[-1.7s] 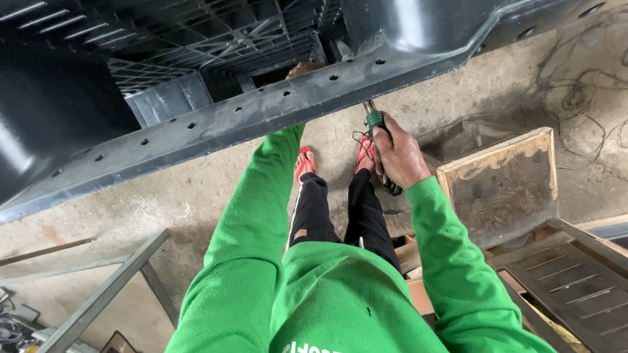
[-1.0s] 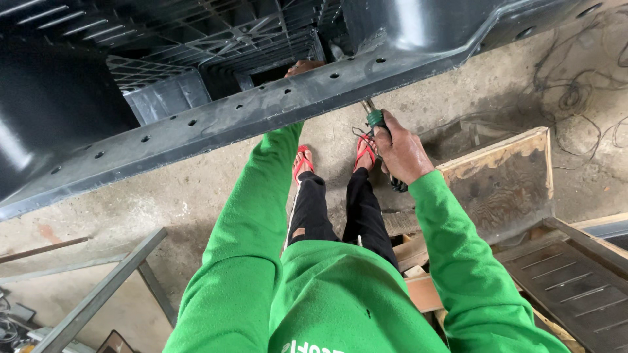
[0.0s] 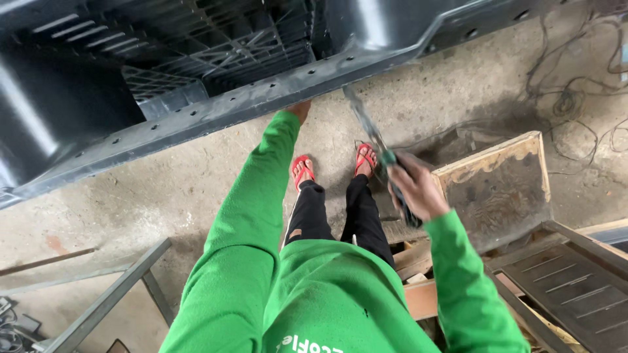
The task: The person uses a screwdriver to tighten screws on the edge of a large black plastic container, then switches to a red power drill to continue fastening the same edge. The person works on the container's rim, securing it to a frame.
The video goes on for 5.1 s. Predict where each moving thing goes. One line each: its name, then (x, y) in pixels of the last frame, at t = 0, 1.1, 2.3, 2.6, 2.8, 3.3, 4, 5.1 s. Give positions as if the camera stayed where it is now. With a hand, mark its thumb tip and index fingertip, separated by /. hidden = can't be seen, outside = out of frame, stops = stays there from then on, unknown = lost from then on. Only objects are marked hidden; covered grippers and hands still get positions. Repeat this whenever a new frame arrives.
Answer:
green-handled flat-bladed tool: (387, 159) hidden outside outside outside outside outside hidden
large black plastic pallet: (245, 59) (464, 31) stops
left hand: (310, 86)/(307, 70) (625, 47)/(627, 49) outside outside outside outside outside outside
right hand: (391, 169)/(385, 159) outside outside outside outside outside outside outside

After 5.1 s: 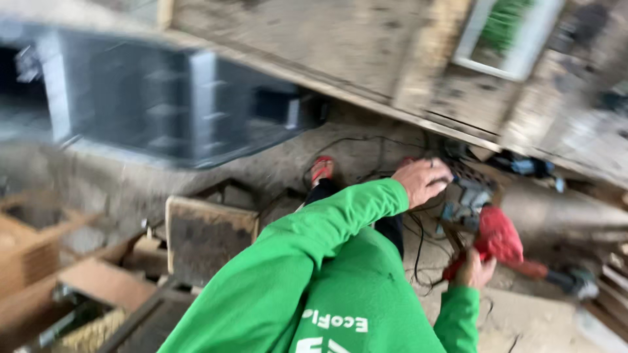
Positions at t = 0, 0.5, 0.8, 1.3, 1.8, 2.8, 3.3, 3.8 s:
red corded drill-shaped power tool: (496, 238) (369, 199) (308, 169) (247, 157) (191, 158) (14, 149) outside outside
left hand: (442, 187)/(446, 181) (277, 203)/(277, 195) (284, 224)/(284, 216) (159, 186)/(158, 179) (107, 210)/(121, 179) outside outside outside
right hand: (468, 247)/(478, 246) (384, 209)/(374, 203) (315, 211)/(307, 193) (238, 191)/(233, 174) (167, 170)/(175, 162) outside (115, 181)/(113, 174) (76, 174)/(77, 166)

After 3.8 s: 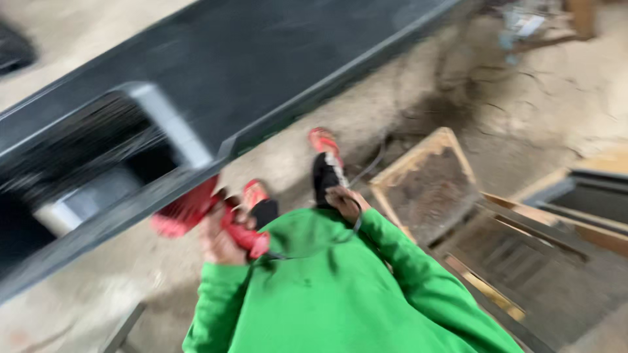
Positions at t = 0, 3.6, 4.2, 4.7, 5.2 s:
red corded drill-shaped power tool: (194, 209) (236, 174) stops
large black plastic pallet: (226, 88) (226, 88) (226, 88) (226, 88) (226, 109)
left hand: (218, 206)/(222, 191) (264, 189)/(260, 185) (265, 188)/(261, 186) (263, 192)/(254, 183) (263, 194)/(254, 185)
right hand: (333, 194)/(327, 186) (289, 73)/(305, 86) (282, 149)/(284, 132) (288, 145)/(279, 141) (273, 133)/(278, 114)

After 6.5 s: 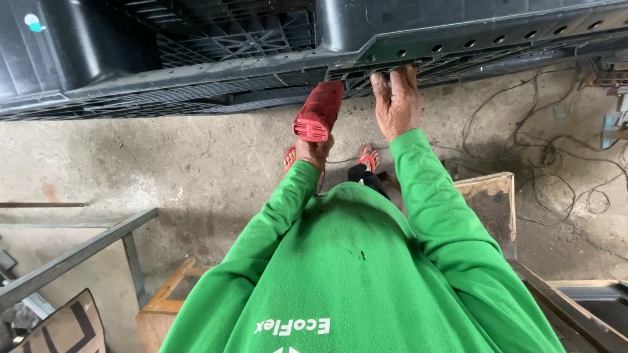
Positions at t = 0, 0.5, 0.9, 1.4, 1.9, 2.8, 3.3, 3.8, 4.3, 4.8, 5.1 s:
red corded drill-shaped power tool: (319, 112) (321, 113) (324, 112) (323, 111) (322, 112) (322, 113) (322, 112) (321, 111) (308, 104) (339, 117) (336, 116)
large black plastic pallet: (319, 49) (316, 51) (303, 50) (308, 55) (309, 54) (312, 52) (311, 53) (314, 51) stops
left hand: (312, 126)/(313, 128) (331, 141)/(325, 136) (335, 142)/(329, 133) (316, 129)/(315, 130) (322, 131)/(320, 125) (328, 136)/(325, 127) (314, 128)/(317, 126) (313, 126)/(316, 126) (323, 130)/(319, 122) (336, 143)/(324, 129) (335, 141)/(324, 125)

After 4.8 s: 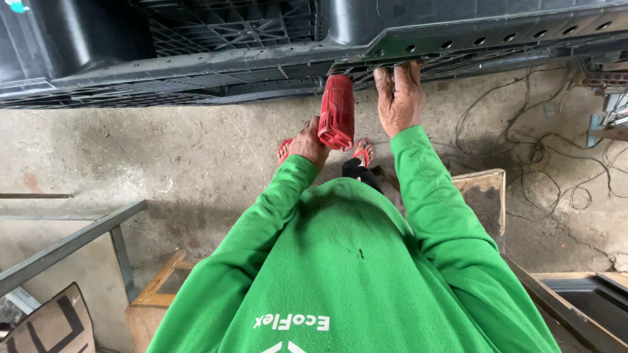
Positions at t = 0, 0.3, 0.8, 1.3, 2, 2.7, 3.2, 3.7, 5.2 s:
red corded drill-shaped power tool: (337, 112) (334, 112) (335, 111) (335, 109) (333, 111) (335, 115) (334, 111) (332, 110) (293, 96)
large black plastic pallet: (324, 43) (325, 44) (326, 46) (323, 40) (336, 41) (319, 42) (321, 43) (316, 41) (310, 41)
left hand: (333, 139)/(322, 124) (333, 136)/(321, 120) (333, 130)/(321, 116) (339, 134)/(325, 114) (338, 140)/(329, 127) (330, 134)/(321, 122) (332, 132)/(321, 117) (332, 132)/(322, 117) (312, 118)/(311, 112)

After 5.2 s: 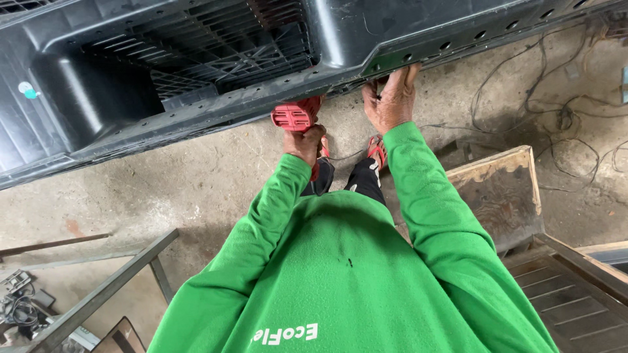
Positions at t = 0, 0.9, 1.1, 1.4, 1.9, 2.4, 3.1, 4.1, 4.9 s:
left hand: (319, 131)/(317, 125) (318, 128)/(314, 120) (315, 128)/(312, 119) (317, 127)/(314, 119) (317, 129)/(316, 124) (314, 129)/(313, 125) (316, 131)/(313, 123) (314, 125)/(314, 117) (315, 121)/(313, 113)

